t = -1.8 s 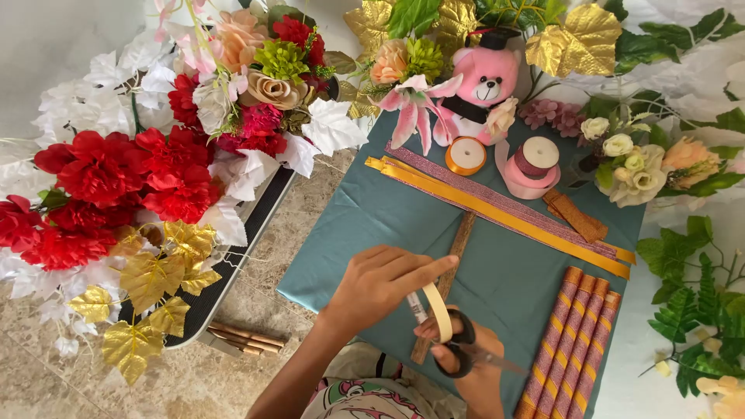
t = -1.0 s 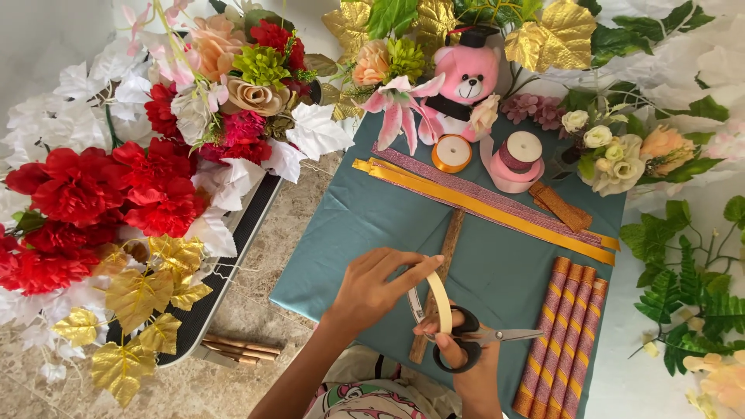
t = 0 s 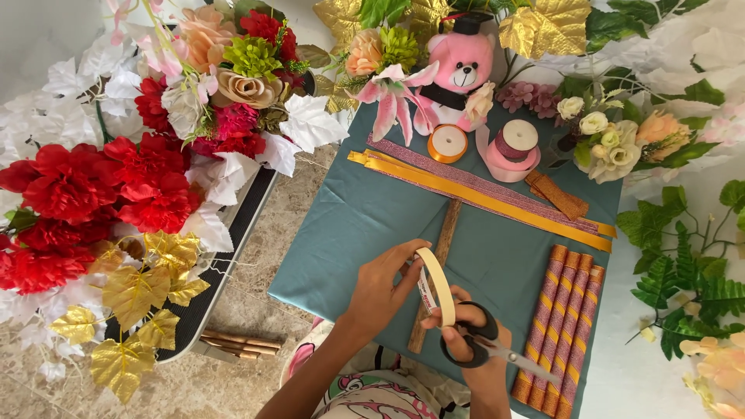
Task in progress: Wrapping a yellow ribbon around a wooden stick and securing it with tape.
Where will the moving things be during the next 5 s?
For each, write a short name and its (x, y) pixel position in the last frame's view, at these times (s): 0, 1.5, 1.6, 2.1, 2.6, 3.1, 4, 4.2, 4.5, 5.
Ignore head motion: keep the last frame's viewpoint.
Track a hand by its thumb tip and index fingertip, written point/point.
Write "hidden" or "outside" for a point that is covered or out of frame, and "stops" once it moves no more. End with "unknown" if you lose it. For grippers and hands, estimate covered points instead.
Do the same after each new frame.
roll of cream tape: (434, 287) (468, 287) (461, 288) (476, 271) (483, 264) (480, 258) (471, 264) (472, 264) (477, 274) (475, 273)
black-handled scissors: (489, 345) (506, 315) (506, 330) (468, 335) (469, 325) (466, 322) (463, 315) (463, 313) (466, 320) (464, 318)
left hand: (420, 265)/(426, 243) (453, 273)/(472, 254) (447, 270)/(474, 250) (459, 292)/(461, 274) (463, 284)/(458, 281) (456, 286)/(462, 272) (452, 289)/(452, 275) (455, 288)/(452, 276) (459, 291)/(455, 287) (455, 294)/(461, 278)
right hand: (443, 326)/(441, 317) (474, 304)/(476, 290) (464, 321)/(462, 304) (445, 303)/(454, 300) (449, 297)/(459, 290) (451, 300)/(459, 289) (442, 289)/(443, 289) (442, 292)/(446, 290) (445, 293)/(446, 299) (445, 301)/(450, 292)

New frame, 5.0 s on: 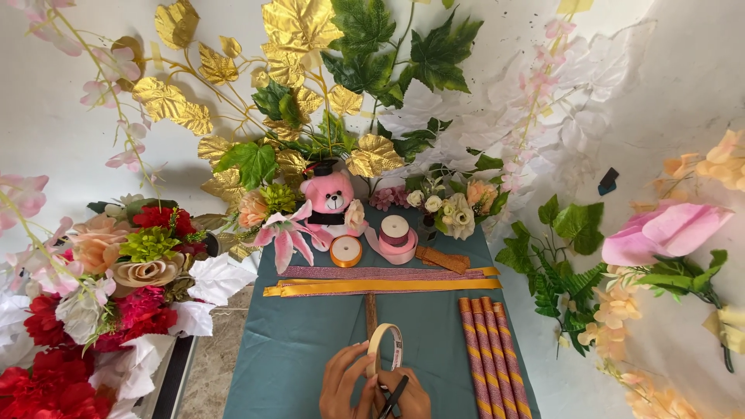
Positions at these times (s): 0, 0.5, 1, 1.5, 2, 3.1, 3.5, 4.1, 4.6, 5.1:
roll of cream tape: (385, 349) (377, 359) (385, 358) (386, 361) (385, 361) (375, 381) (375, 411) (373, 385) (358, 364) (354, 357)
black-handled scissors: (393, 397) (387, 402) (392, 407) (392, 405) (394, 407) (415, 396) (397, 400) (396, 387) (442, 369) (457, 339)
left hand: (376, 377)/(374, 360) (363, 365)/(358, 364) (368, 366)/(363, 363) (373, 367)/(370, 364) (370, 371)/(367, 362) (365, 380)/(360, 376) (378, 405)/(368, 400) (387, 348)/(378, 342) (362, 345)/(361, 336) (363, 332)/(361, 321)
right hand: (373, 388)/(372, 378) (362, 396)/(366, 387) (369, 396)/(371, 387) (371, 395)/(373, 381) (368, 398)/(371, 386) (387, 377)/(391, 357) (378, 387)/(369, 379) (382, 379)/(380, 365) (442, 384)/(427, 384) (459, 379)/(491, 353)

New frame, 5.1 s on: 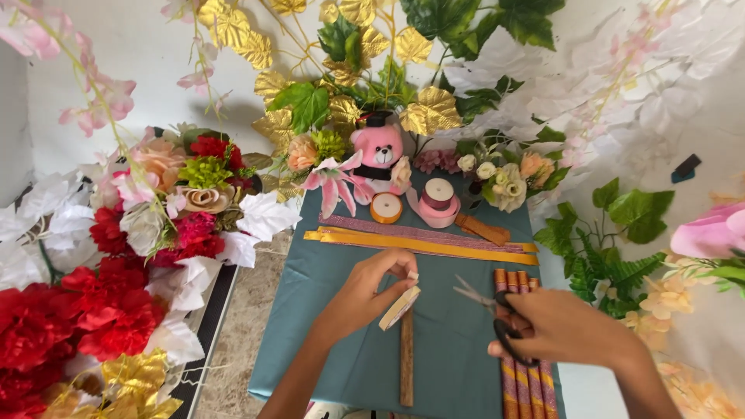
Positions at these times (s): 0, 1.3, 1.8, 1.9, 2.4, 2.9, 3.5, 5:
roll of cream tape: (399, 307) (395, 328) (404, 319) (406, 315) (410, 329) (422, 318) (416, 312) (418, 323)
black-handled scissors: (498, 312) (463, 304) (480, 295) (465, 301) (460, 309) (472, 306) (501, 282) (469, 300)
small cut piece of tape: hidden hidden (427, 279) (432, 277) (430, 271) (399, 253) (398, 248) (417, 252)
left hand: (411, 286)/(411, 275) (421, 309)/(425, 289) (422, 319)/(426, 277) (427, 317)/(429, 278) (431, 316)/(427, 271) (426, 318)/(397, 256) (421, 306)/(393, 249) (425, 318)/(413, 253)
right hand: (494, 350)/(533, 332) (472, 331)/(486, 318) (452, 306)/(451, 287) (438, 310)/(437, 295) (447, 312)/(442, 303) (444, 294)/(453, 289) (471, 293)/(486, 280) (463, 326)/(492, 311)

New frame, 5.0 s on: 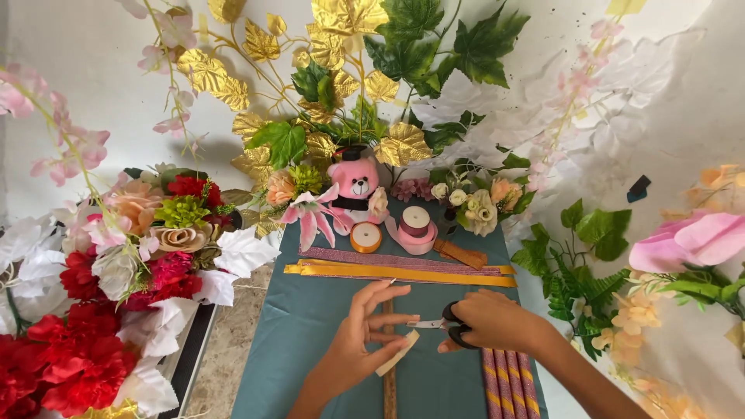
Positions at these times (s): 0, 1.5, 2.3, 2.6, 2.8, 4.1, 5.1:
roll of cream tape: (397, 353) (407, 317) (401, 324) (412, 340) (399, 323) (387, 312) (368, 349)
black-handled scissors: (448, 325) (460, 349) (455, 337) (462, 323) (448, 321) (445, 287) (420, 311)
small cut piece of tape: (392, 280) (376, 277) (381, 279) (383, 269) (375, 258) (377, 250) hidden
left hand: (404, 347)/(388, 282) (380, 333)/(375, 281) (393, 335)/(380, 281) (393, 321)/(379, 271) (382, 306)/(371, 259) (371, 291)/(373, 246) (382, 336)/(358, 276)
right hand: (444, 352)/(471, 334) (422, 323)/(429, 312) (421, 315)/(431, 306) (424, 324)/(442, 310) (451, 340)/(456, 332) (447, 297)/(467, 299) (428, 327)/(449, 330)

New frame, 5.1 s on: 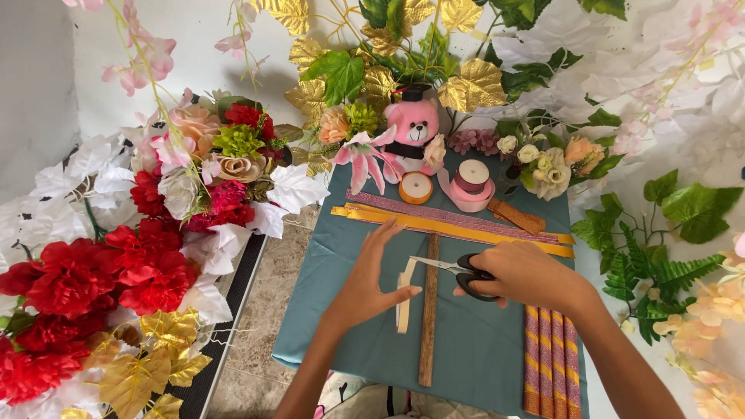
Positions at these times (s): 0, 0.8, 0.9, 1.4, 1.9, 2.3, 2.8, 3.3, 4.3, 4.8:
roll of cream tape: (404, 300) (358, 284) (347, 285) (326, 281) stops
black-handled scissors: (461, 271) (428, 260) (412, 274) (389, 275) (397, 268) stops
small cut piece of tape: hidden hidden hidden hidden (247, 268) (214, 278) (166, 302) (233, 221) (234, 224) (236, 228)
left hand: (421, 290)/(402, 227) (353, 304)/(319, 247) (337, 296)/(298, 246) (290, 290)/(261, 257) (253, 321)/(246, 270) (219, 327)/(218, 280) (141, 341)/(160, 305) (184, 234)/(231, 215) (183, 239)/(233, 223) (185, 242)/(234, 226)
right hand: (470, 288)/(492, 294) (441, 277)/(450, 262) (422, 284)/(423, 265) (395, 273)/(400, 266) (304, 279)/(300, 274) (274, 277)/(276, 278) (263, 264)/(261, 262) (255, 263)/(262, 261) (256, 276)/(267, 262) (257, 264)/(260, 259)

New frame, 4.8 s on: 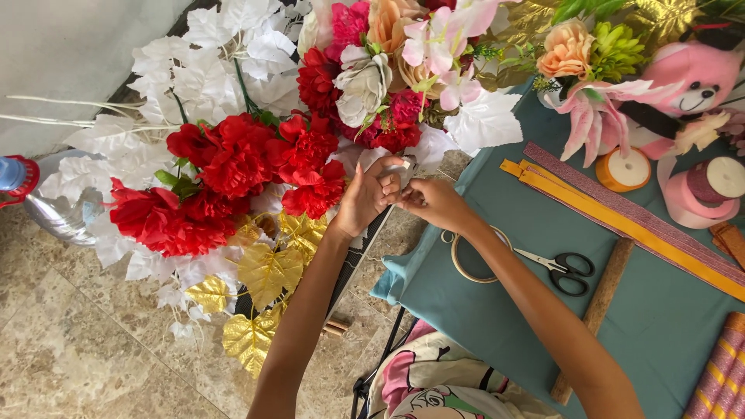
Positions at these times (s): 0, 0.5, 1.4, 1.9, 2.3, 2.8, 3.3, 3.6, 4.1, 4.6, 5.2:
left hand: (354, 164)/(400, 159) (356, 164)/(407, 158) (367, 170)/(411, 165) (363, 164)/(404, 154) (343, 158)/(390, 145) (341, 160)/(390, 150) (341, 161)/(390, 152) (349, 161)/(397, 156) (357, 179)/(418, 194) (355, 176)/(425, 170) (357, 179)/(425, 168)
right hand: (403, 205)/(406, 199) (418, 170)/(419, 167) (414, 166)/(418, 166) (416, 179)/(418, 176) (402, 197)/(404, 191) (402, 197)/(404, 193) (403, 201)/(407, 194) (416, 177)/(416, 169) (389, 189)/(384, 183) (442, 182)/(441, 174) (440, 188)/(444, 179)

